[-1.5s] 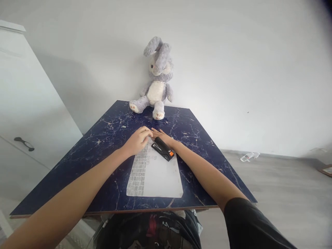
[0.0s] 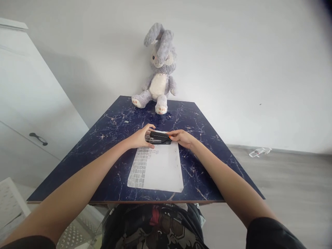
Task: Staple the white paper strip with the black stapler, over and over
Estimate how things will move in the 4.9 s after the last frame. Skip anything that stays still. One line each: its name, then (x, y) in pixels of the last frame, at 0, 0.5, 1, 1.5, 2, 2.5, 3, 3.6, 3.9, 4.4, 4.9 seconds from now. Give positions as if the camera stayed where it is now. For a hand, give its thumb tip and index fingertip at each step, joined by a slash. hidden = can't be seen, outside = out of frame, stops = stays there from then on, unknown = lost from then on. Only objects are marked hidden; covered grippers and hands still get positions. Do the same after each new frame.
black stapler with orange button: (159, 138) (164, 131) (164, 129) (163, 137) stops
small silver staple strip: hidden (126, 121) (126, 121) (126, 121) (126, 121) (136, 122) (144, 123) (147, 128) (147, 129) (147, 136) (148, 136)
small silver staple strip: hidden hidden hidden hidden (168, 129) (196, 126) stops
left hand: (154, 148)/(156, 130) (154, 142)/(154, 127) (146, 124)/(144, 123) (154, 132)/(154, 130) (150, 130)/(152, 127) (125, 128)/(131, 124) (144, 125)/(144, 123) (150, 130)/(151, 129) (149, 129)/(149, 129) (147, 137)/(147, 137) (147, 137)/(147, 138)
right hand: (169, 138)/(165, 135) (171, 134)/(166, 129) (171, 133)/(169, 128) (165, 141)/(167, 134) (173, 131)/(172, 131) (200, 124)/(199, 125) (201, 125)/(199, 126) (199, 126)/(197, 127) stops

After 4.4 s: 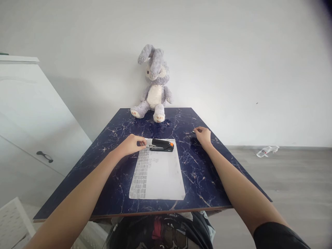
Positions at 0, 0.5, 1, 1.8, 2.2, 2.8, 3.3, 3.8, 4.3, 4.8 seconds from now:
black stapler with orange button: (162, 145) (162, 145) (162, 145) (162, 146) (162, 145) (162, 146) (161, 146) (179, 133) (179, 137) (178, 142)
white paper with printed pattern: (157, 169) (157, 169) (157, 169) (157, 169) (157, 169) (157, 169) (154, 171) (153, 172) (154, 171) (148, 175)
left hand: (146, 146)/(147, 146) (147, 146)/(147, 147) (147, 147)/(147, 147) (150, 148)/(149, 144) (155, 150)/(152, 141) (154, 148)/(153, 143) (153, 155)/(155, 138) (153, 159)/(159, 143) (152, 157)/(155, 146) (161, 158)/(166, 148)
right hand: (195, 129)/(194, 131) (194, 130)/(193, 131) (194, 130)/(192, 132) (169, 151)/(168, 148) (169, 151)/(168, 148) (169, 151)/(168, 148) (165, 146)/(162, 140) (179, 137)/(180, 131) (179, 140)/(177, 136) (181, 143)/(177, 140)

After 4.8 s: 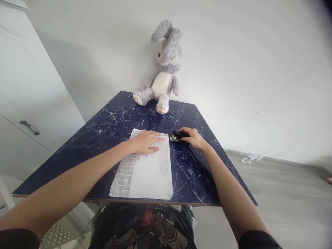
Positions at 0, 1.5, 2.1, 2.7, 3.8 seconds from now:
black stapler with orange button: (179, 136) (173, 136) (173, 136) (173, 136) (183, 131)
white paper with printed pattern: (145, 165) (147, 171) stops
left hand: (160, 150)/(166, 141) (166, 156)/(170, 143) stops
right hand: (182, 138)/(179, 134) (173, 131)/(174, 137) (174, 130)/(175, 137) (174, 131)/(174, 137) (184, 134)/(185, 131)

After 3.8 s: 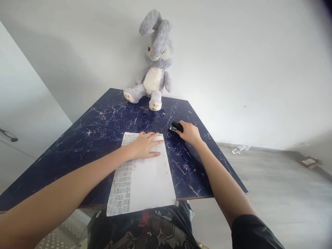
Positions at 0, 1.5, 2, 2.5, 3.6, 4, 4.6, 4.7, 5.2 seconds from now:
black stapler with orange button: (177, 128) (191, 138) (150, 129) (119, 130) (163, 131) (160, 134) (159, 134) (159, 134) (157, 129)
white paper with printed pattern: (142, 173) (186, 158) (142, 154) (110, 161) (155, 156) stops
left hand: (160, 153)/(164, 141) (139, 124)/(141, 123) (131, 118)/(136, 117) (97, 100)/(104, 100) (148, 142)/(150, 132) (147, 144)/(149, 129) (147, 145)/(148, 129) (147, 145)/(148, 129) (143, 121)/(145, 124)
right hand: (178, 131)/(179, 127) (189, 126)/(182, 127) (146, 120)/(141, 120) (113, 117)/(110, 114) (165, 135)/(164, 129) (164, 137)/(160, 129) (171, 135)/(164, 125) (170, 133)/(163, 126) (167, 135)/(158, 131)

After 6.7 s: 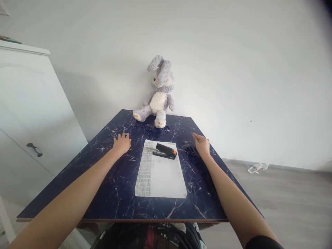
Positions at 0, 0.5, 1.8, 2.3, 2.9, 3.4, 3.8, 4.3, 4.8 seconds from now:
black stapler with orange button: (165, 151) (165, 151) (165, 151) (165, 151) (163, 152) (182, 142) (182, 144) (181, 143) (179, 146)
white paper with printed pattern: (160, 170) (160, 170) (160, 170) (160, 170) (160, 170) (161, 171) (158, 175) (155, 178) (153, 178)
left hand: (130, 139)/(130, 134) (132, 142)/(135, 141) (151, 149)/(154, 151) (147, 148)/(149, 151) (154, 149)/(156, 148) (157, 154)/(157, 151) (157, 156)/(158, 151) (156, 158)/(160, 149) (156, 158)/(161, 148)
right hand: (192, 137)/(190, 135) (188, 141)/(185, 137) (187, 142)/(186, 137) (176, 145)/(174, 141) (163, 154)/(163, 151) (183, 144)/(183, 140) (184, 146)/(181, 140) (184, 147)/(181, 141) (181, 149)/(176, 143)

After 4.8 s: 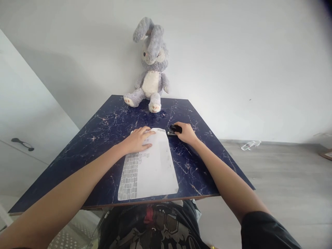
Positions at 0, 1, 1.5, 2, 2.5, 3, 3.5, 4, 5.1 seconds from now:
black stapler with orange button: (175, 130) (168, 129) (167, 132) (167, 132) (167, 132) (169, 131) (159, 136) (164, 137) (168, 139)
white paper with printed pattern: (148, 164) (153, 171) (154, 171) (153, 172) (153, 172) (154, 171) (152, 163) (159, 153) (161, 154)
left hand: (151, 144)/(156, 134) (158, 148)/(165, 141) (159, 148)/(166, 141) (158, 148)/(166, 142) (159, 148)/(166, 142) (159, 149)/(166, 142) (146, 133)/(151, 131) (147, 135)/(151, 134) (146, 132)/(150, 132)
right hand: (177, 133)/(172, 127) (168, 125)/(169, 132) (166, 127)/(168, 133) (166, 127)/(168, 134) (166, 128)/(168, 134) (166, 131)/(165, 129) (157, 137)/(159, 134) (162, 141)/(161, 132) (178, 144)/(166, 134)

